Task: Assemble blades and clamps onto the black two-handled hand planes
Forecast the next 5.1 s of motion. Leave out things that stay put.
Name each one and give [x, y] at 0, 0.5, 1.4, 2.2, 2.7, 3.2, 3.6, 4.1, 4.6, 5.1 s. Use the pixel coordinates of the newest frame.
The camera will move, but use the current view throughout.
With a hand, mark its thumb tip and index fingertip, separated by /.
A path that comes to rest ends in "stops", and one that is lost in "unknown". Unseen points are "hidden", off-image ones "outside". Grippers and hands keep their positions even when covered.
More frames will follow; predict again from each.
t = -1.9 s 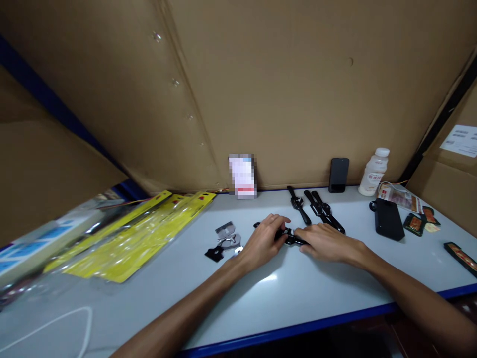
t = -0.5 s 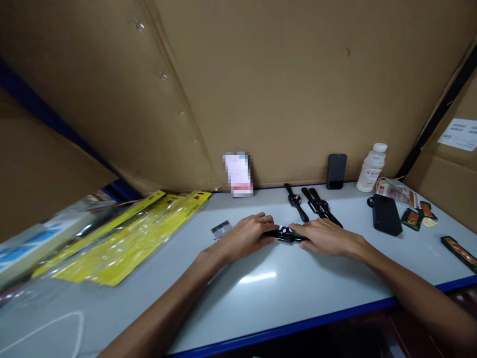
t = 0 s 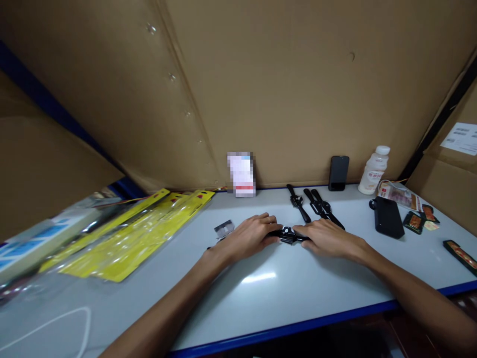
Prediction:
black two-handled hand plane: [288, 236] [290, 235] [289, 234] [289, 235] [291, 235] [304, 236] [303, 238] [294, 233] [275, 230] [275, 230]
left hand: [280, 236]/[284, 234] [280, 240]/[286, 231] [278, 238]/[279, 238] [276, 238]/[278, 237] [283, 230]/[284, 234] [282, 230]/[287, 236] [281, 234]/[285, 241] [240, 203]/[246, 203] [234, 210]/[245, 207] [233, 210]/[244, 207]
right hand: [306, 242]/[296, 235] [307, 241]/[302, 238] [310, 234]/[303, 237] [307, 238]/[301, 237] [301, 244]/[297, 238] [303, 243]/[298, 241] [301, 246]/[296, 241] [306, 237]/[305, 232] [324, 201]/[324, 203] [323, 215]/[328, 217]

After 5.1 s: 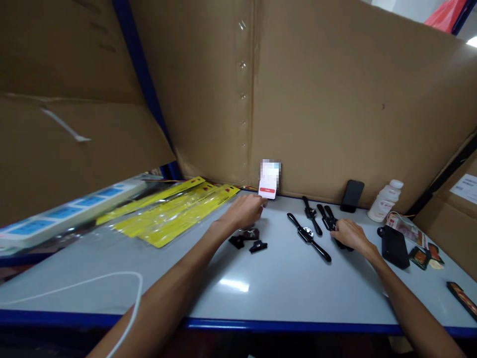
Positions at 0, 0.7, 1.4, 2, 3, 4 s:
black two-handled hand plane: [330, 224] [308, 234] [305, 239] [296, 242] [303, 237] [297, 239]
small black clamp plate: [258, 247] [258, 247] [259, 247] [282, 229] [254, 234] [270, 214]
slotted steel blade: [251, 235] [251, 235] hidden hidden [255, 228] [269, 213]
left hand: [257, 210]/[265, 209] [241, 224]/[250, 216] [253, 251]/[258, 241] [277, 226]/[278, 232] [247, 240]/[257, 228] [268, 211]/[268, 214]
right hand: [333, 233]/[336, 236] [315, 244]/[325, 247] [314, 249]/[319, 254] [308, 249]/[308, 253] [315, 244]/[316, 247] [311, 247]/[311, 248]

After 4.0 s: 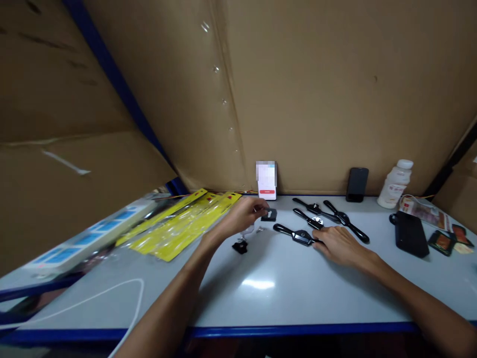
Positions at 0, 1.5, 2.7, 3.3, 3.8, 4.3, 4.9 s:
black two-handled hand plane: [302, 237] [305, 243] [303, 245] [301, 247] [301, 245] [299, 244] [303, 246]
small black clamp plate: [269, 215] [294, 232] [302, 242] stops
slotted steel blade: [269, 214] [297, 233] [302, 244] [300, 248] hidden hidden hidden
left hand: [267, 212]/[268, 215] [302, 237]/[304, 235] [300, 239]/[302, 241] [288, 219]/[289, 221] [292, 252]/[297, 246] [292, 251]/[301, 242] [298, 239]/[299, 243]
right hand: [317, 244]/[317, 244] [321, 244]/[318, 244] [321, 245]/[319, 246] [318, 248]/[317, 245] [307, 252]/[310, 244] [307, 252]/[307, 242] [319, 250]/[319, 250]

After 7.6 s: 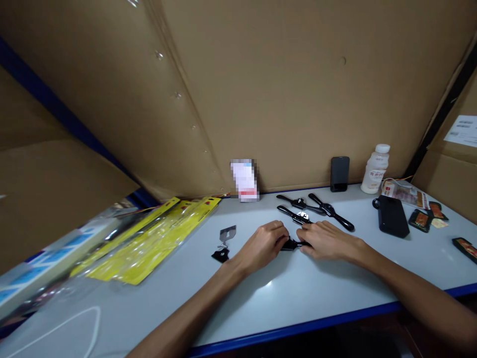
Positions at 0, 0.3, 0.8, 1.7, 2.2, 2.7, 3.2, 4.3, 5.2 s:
left hand: [286, 235]/[289, 241] [286, 234]/[289, 240] [286, 235]/[289, 242] [283, 236]/[291, 238] [281, 237]/[290, 235] [281, 234]/[289, 237] [280, 234]/[290, 235] [276, 237]/[290, 234] [289, 235]/[296, 238]
right hand: [304, 246]/[303, 243] [304, 246]/[302, 244] [299, 249]/[301, 244] [294, 250]/[298, 247] [295, 250]/[298, 246] stops

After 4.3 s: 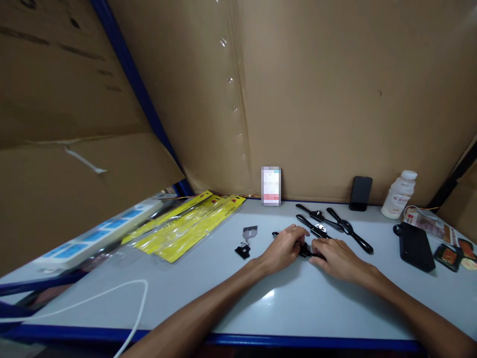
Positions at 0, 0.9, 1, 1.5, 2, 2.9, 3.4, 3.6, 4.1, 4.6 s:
left hand: [294, 245]/[308, 245] [308, 245]/[314, 250] [307, 244]/[314, 248] [305, 242]/[313, 240] [303, 237]/[313, 234] [303, 255]/[304, 247] [302, 254]/[306, 250] [303, 247]/[310, 246] [299, 252]/[300, 249] [300, 252]/[294, 253]
right hand: [312, 258]/[316, 258] [312, 258]/[316, 257] [313, 258]/[315, 257] [314, 258]/[315, 256] [314, 257]/[315, 257] [319, 257]/[313, 247] [320, 257]/[312, 249] [319, 257]/[311, 249] [318, 255]/[314, 251] [319, 252]/[314, 251]

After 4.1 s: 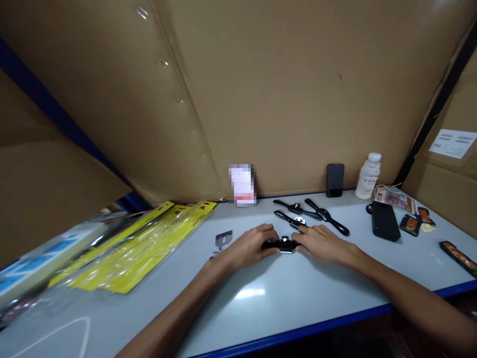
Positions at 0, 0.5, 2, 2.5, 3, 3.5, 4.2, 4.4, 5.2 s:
black two-handled hand plane: [286, 245] [285, 245] [286, 249] [286, 256] [290, 231] stops
black two-handled hand plane: [324, 214] [324, 214] [324, 214] [324, 214] [324, 214] [324, 214] [324, 202] [300, 211] [281, 240]
small black clamp plate: [286, 243] [285, 243] [286, 247] [286, 254] [291, 229] [291, 229] [291, 229] [291, 229] hidden
small silver thumb screw: [285, 239] [285, 240] hidden hidden [294, 228] [294, 228] [294, 228] [294, 228] hidden
left hand: [278, 248]/[280, 244] [279, 247]/[274, 250] [282, 243]/[288, 249] [281, 248]/[296, 252] [227, 212]/[233, 212] [220, 230]/[218, 232] [224, 238]/[225, 231] [225, 242]/[224, 236] [224, 244]/[222, 239]
right hand: [299, 247]/[295, 243] [299, 244]/[295, 243] [307, 239]/[298, 242] [303, 244]/[301, 246] [308, 218]/[312, 219] [330, 205]/[333, 208] [333, 213]/[336, 217] [310, 222]/[314, 227] [295, 249]/[301, 253]

